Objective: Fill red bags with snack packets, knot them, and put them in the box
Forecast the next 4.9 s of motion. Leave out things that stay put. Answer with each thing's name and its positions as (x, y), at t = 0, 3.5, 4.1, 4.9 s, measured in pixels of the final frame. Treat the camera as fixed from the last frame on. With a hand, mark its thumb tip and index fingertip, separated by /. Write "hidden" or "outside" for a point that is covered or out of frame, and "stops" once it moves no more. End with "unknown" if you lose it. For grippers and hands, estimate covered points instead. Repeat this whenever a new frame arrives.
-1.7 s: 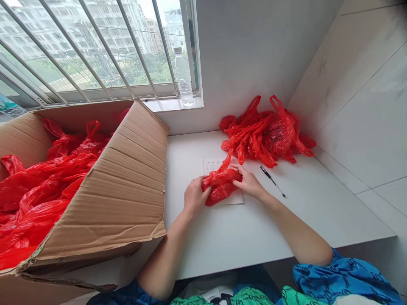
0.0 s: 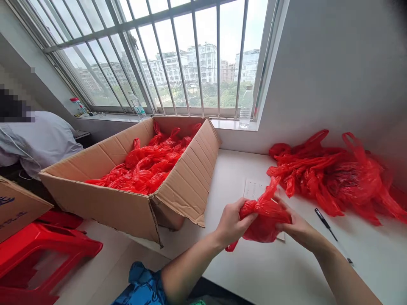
red plastic bag with snacks: (357, 176) (263, 188) (261, 181) (249, 179)
left hand: (257, 213)/(257, 210) outside (262, 195)/(261, 187) (243, 176)/(246, 175)
right hand: (275, 220)/(268, 193) (279, 193)/(276, 194) (265, 197)/(262, 194) (297, 184)/(295, 188)

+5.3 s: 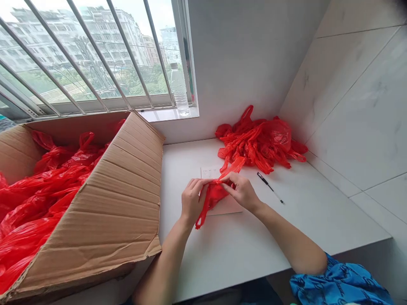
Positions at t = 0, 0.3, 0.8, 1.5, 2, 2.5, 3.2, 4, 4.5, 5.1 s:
red plastic bag with snacks: (216, 191) (214, 189) (219, 194) (220, 195) (216, 201) (228, 208) (226, 204) (222, 199) (221, 198) (222, 202)
dark red snack packet: hidden hidden hidden hidden hidden hidden hidden (226, 191) (228, 183) (222, 187)
left hand: (207, 185)/(214, 182) (200, 180)/(204, 178) (213, 188)/(217, 186) (215, 187)/(213, 179) (185, 197)/(191, 205) (220, 219)/(226, 223) (215, 210)/(219, 198) (216, 204)/(214, 194) (218, 197)/(215, 182) (213, 195)/(213, 185)
right hand: (222, 185)/(220, 185) (233, 177)/(233, 180) (222, 186)/(222, 182) (233, 180)/(234, 174) (295, 172)/(313, 140) (232, 216)/(228, 194) (228, 188)/(230, 187) (232, 192)/(226, 188) (231, 181)/(229, 190) (226, 187)/(223, 186)

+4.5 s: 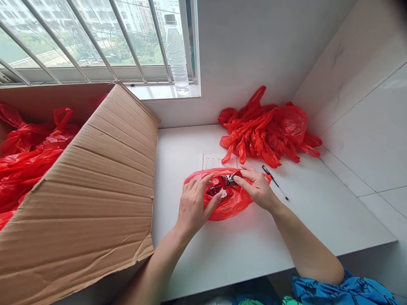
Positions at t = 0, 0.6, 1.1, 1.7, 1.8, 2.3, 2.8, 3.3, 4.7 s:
red plastic bag with snacks: (223, 196) (223, 200) (222, 196) (223, 198) (224, 197) (224, 194) (227, 200) (235, 202) (229, 196)
dark red snack packet: (231, 179) (224, 183) (229, 181) (219, 189) (220, 188) hidden hidden hidden hidden
left hand: (219, 194)/(216, 177) (214, 192)/(213, 180) (211, 193)/(211, 185) (213, 192)/(217, 178) (214, 193)/(217, 178) (204, 213)/(198, 191) (207, 220)/(194, 218) (202, 214)/(195, 203) (217, 180)/(219, 174)
right hand: (235, 177)/(232, 186) (230, 184)/(225, 182) (234, 182)/(229, 178) (224, 191)/(221, 184) (226, 188)/(222, 183) (263, 181)/(271, 185) (273, 193)/(277, 194) (283, 197)/(278, 193) (279, 170)/(289, 174)

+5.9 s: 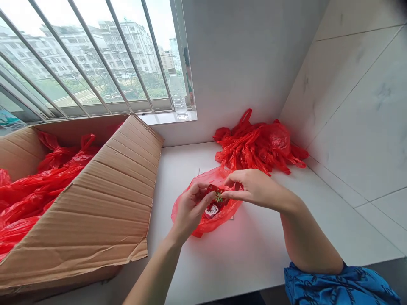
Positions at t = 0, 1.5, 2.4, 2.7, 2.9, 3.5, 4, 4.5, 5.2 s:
red plastic bag with snacks: (210, 203) (210, 203) (210, 203) (210, 203) (210, 203) (215, 205) (211, 205) (230, 211) (229, 211)
red packet with gold lettering: (218, 197) (218, 192) (217, 196) (219, 198) (202, 185) (215, 206) hidden hidden hidden
left hand: (214, 192)/(213, 191) (221, 206)/(221, 192) (219, 208)/(217, 199) (216, 209)/(214, 196) (201, 200)/(200, 187) (189, 227)/(193, 216) (150, 175)/(140, 164) (206, 171)/(202, 161) (211, 184)/(213, 170)
right hand: (224, 194)/(230, 195) (229, 197)/(243, 199) (223, 195)/(240, 202) (224, 194)/(241, 200) (233, 186)/(234, 190) (253, 182)/(251, 180) (269, 145)/(260, 152) (219, 178)/(213, 152) (226, 171)/(223, 187)

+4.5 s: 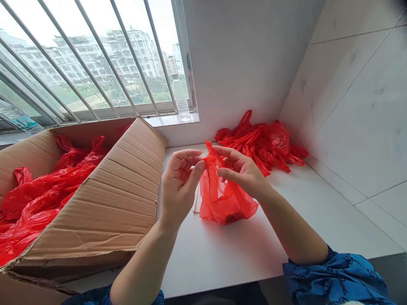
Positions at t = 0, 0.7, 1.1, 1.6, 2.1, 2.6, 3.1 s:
red plastic bag with snacks: (225, 197) (226, 201) (219, 206) (209, 194) (206, 196) (212, 193) (212, 194)
left hand: (204, 165)/(201, 156) (210, 179)/(213, 167) (205, 175)/(216, 172) (180, 169)/(183, 162) (183, 188)/(178, 178) (207, 189)/(208, 177) (208, 191)/(207, 180)
right hand: (216, 171)/(212, 149) (223, 165)/(221, 180) (219, 177)/(212, 181) (239, 184)/(234, 186) (242, 185)/(230, 169) (210, 196)/(209, 175) (211, 199)/(209, 181)

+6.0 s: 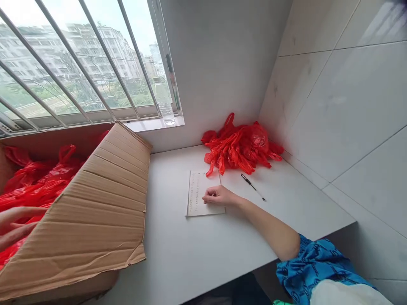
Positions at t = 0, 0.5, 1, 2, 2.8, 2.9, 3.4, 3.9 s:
red plastic bag with snacks: (258, 136) (258, 138) (241, 131) (201, 191) (204, 206) (201, 201) (206, 199) (206, 198)
right hand: (204, 197)/(207, 202) (258, 136)/(264, 133) (252, 133)/(250, 130) (216, 182)/(211, 180) (208, 197)/(207, 184) (210, 187)/(209, 176) (203, 192)/(201, 181) (200, 194)/(199, 182)

